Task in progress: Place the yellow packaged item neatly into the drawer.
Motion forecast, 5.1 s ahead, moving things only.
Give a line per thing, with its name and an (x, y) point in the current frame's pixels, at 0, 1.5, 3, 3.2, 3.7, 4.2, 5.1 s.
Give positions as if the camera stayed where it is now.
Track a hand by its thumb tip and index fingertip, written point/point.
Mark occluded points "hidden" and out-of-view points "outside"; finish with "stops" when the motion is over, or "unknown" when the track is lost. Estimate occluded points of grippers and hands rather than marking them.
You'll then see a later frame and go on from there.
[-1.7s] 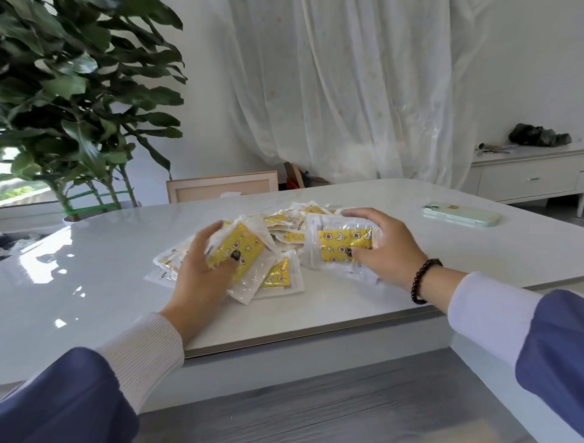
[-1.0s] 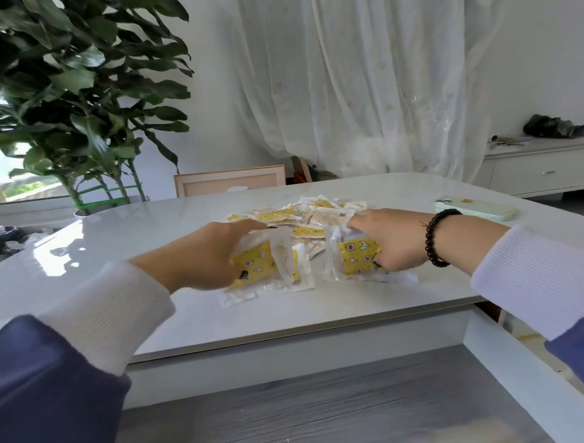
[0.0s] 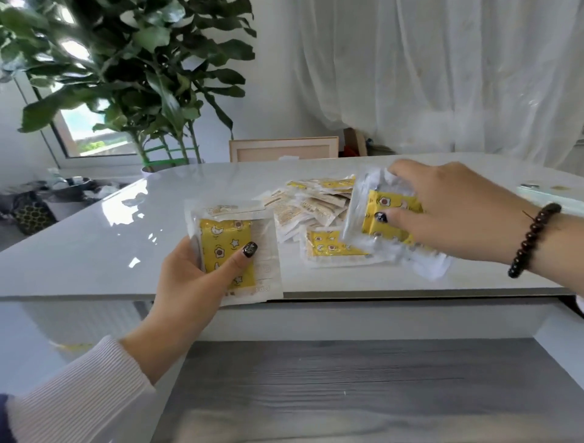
stack of yellow patterned packets: (392, 222) (204, 385) (276, 385) (271, 386) (257, 388) (261, 365) (261, 365)
stack of yellow patterned packets: (231, 254) (157, 300) (189, 405) (200, 399) (196, 392) (209, 372) (209, 372)
left hand: (249, 252)/(241, 233) (195, 288)/(187, 272) (209, 372)/(221, 368) (216, 404)/(225, 375) (225, 414)/(234, 386) (247, 327)/(262, 329) (301, 222)/(276, 192)
right hand: (381, 208)/(392, 188) (222, 386)/(237, 361) (285, 376)/(285, 369) (281, 374)/(287, 367) (268, 370)/(289, 357) (331, 346)/(323, 340) (340, 245)/(342, 210)

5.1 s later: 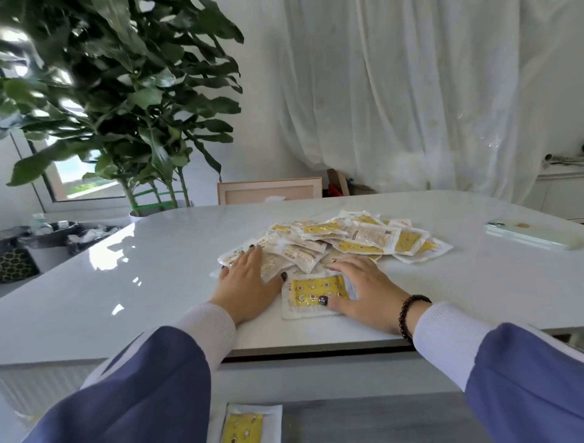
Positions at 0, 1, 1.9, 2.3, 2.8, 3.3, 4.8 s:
stack of yellow patterned packets: (316, 291) (327, 289) (316, 278) (340, 286) (370, 274) (379, 267) outside
stack of yellow patterned packets: hidden hidden hidden hidden (308, 260) (315, 243) (258, 362)
left hand: (283, 270)/(259, 241) (266, 264)/(253, 249) (282, 270)/(278, 271) (309, 282)/(306, 286) (300, 270)/(310, 254) (298, 229)/(303, 229) (250, 376)/(256, 356)
right hand: (320, 295)/(321, 258) (330, 299)/(332, 253) (337, 288)/(330, 246) (338, 295)/(333, 276) (366, 276)/(368, 256) (374, 267)/(382, 258) outside

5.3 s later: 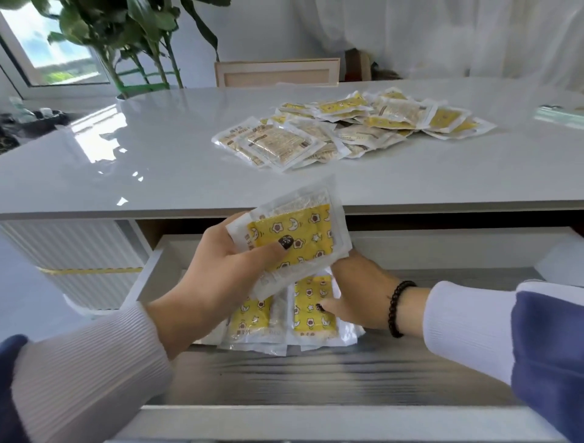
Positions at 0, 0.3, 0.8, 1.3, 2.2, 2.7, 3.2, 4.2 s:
stack of yellow patterned packets: (316, 307) (317, 307) (321, 307) (334, 307) stops
stack of yellow patterned packets: (291, 237) (293, 236) (299, 236) (298, 240) (336, 240) (415, 275) (414, 274) (399, 302)
left hand: (283, 247)/(293, 230) (282, 248)/(291, 227) (284, 247)/(292, 225) (285, 250)/(293, 229) (314, 268)/(316, 249) (389, 289)/(376, 284) (364, 297)/(371, 300) (339, 354)/(339, 273)
right hand: (317, 299)/(312, 257) (343, 339)/(319, 286) (352, 333)/(329, 285) (360, 316)/(352, 289) (375, 285)/(358, 275) (417, 276)/(411, 263) (422, 270)/(405, 261) (386, 284)/(396, 279)

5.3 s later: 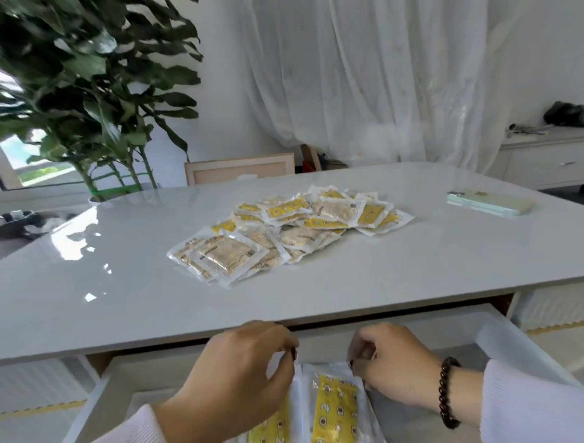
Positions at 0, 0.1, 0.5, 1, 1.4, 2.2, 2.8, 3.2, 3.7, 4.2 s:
stack of yellow patterned packets: (302, 238) (302, 238) (302, 238) (290, 242) (292, 244) (289, 245) (290, 243) (290, 238) (317, 223) (318, 241)
stack of yellow patterned packets: (228, 254) (228, 254) (228, 254) (253, 234) (243, 235) (255, 234) (235, 219) (242, 213) (250, 216) (253, 231)
left hand: (292, 362)/(301, 357) (279, 328)/(288, 324) (266, 257)/(239, 230) (251, 251)/(248, 228) (234, 231)/(224, 209) (259, 249)/(257, 232) (232, 241)/(240, 224) (242, 238)/(244, 210) (250, 242)/(255, 223) (248, 251)/(251, 204)
right hand: (353, 359)/(348, 364) (344, 347)/(338, 355) (320, 244)/(313, 244) (289, 244)/(296, 230) (306, 222)/(311, 237) (276, 260)/(287, 225) (283, 257)/(287, 242) (311, 242)/(291, 218) (344, 217)/(329, 205) (347, 224)/(347, 204)

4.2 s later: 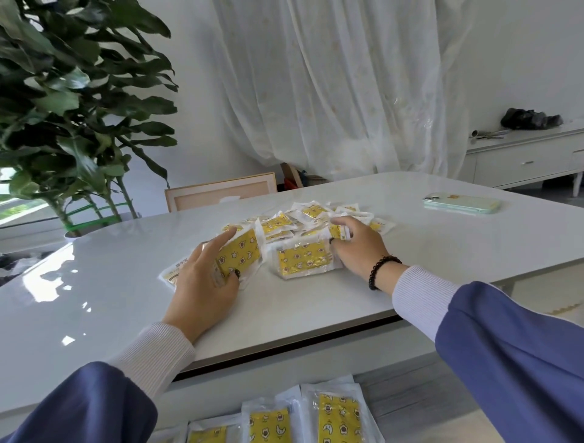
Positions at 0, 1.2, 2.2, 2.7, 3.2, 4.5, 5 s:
stack of yellow patterned packets: (305, 257) (294, 276) (287, 253) (287, 258) (330, 261) (456, 413) (406, 409)
stack of yellow patterned packets: (239, 253) (242, 256) (235, 261) (234, 268) (217, 291) (332, 413) (330, 400)
left hand: (235, 273)/(235, 226) (257, 274)/(262, 258) (243, 269)/(247, 258) (246, 276)/(225, 222) (218, 305)/(187, 269) (331, 426)/(315, 389) (331, 417)/(316, 385)
right hand: (332, 237)/(330, 217) (313, 234)/(308, 227) (289, 263)/(295, 231) (298, 258)/(302, 236) (339, 262)/(337, 233) (451, 368)/(461, 367) (418, 380)/(416, 369)

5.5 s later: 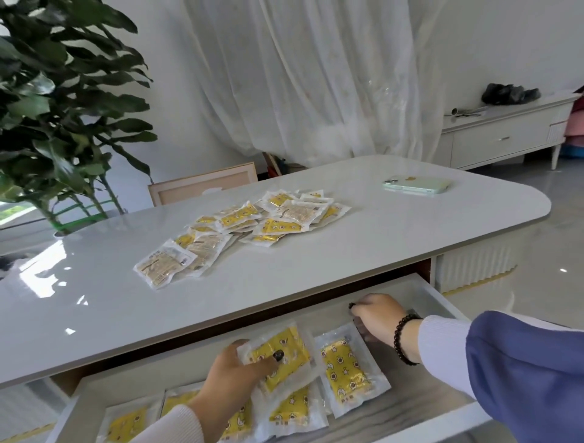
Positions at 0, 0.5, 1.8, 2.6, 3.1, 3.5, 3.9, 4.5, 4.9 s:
stack of yellow patterned packets: (280, 358) (353, 319) (398, 355) (391, 350) stops
yellow patterned packet: (163, 265) (163, 265) (163, 265) (163, 265) (163, 265) (163, 265) (163, 265) (175, 249) (185, 248)
yellow patterned packet: (302, 212) (302, 212) (302, 212) (302, 212) (302, 212) (302, 212) (302, 212) (291, 217) (288, 220)
left hand: (288, 358)/(258, 341) (329, 327)/(327, 318) (366, 408)/(352, 338) (361, 375)/(349, 330) (301, 306)/(311, 299) (190, 291)/(190, 277) (209, 267)/(172, 245) (174, 257)/(174, 248) (178, 241)/(178, 237)
right hand: (350, 305)/(348, 314) (377, 299)/(372, 293) (409, 333)/(405, 321) (401, 338)/(400, 328) (371, 278)/(379, 288) (314, 260)/(313, 261) (277, 244)/(273, 246) (286, 231)/(298, 215) (284, 231)/(293, 215)

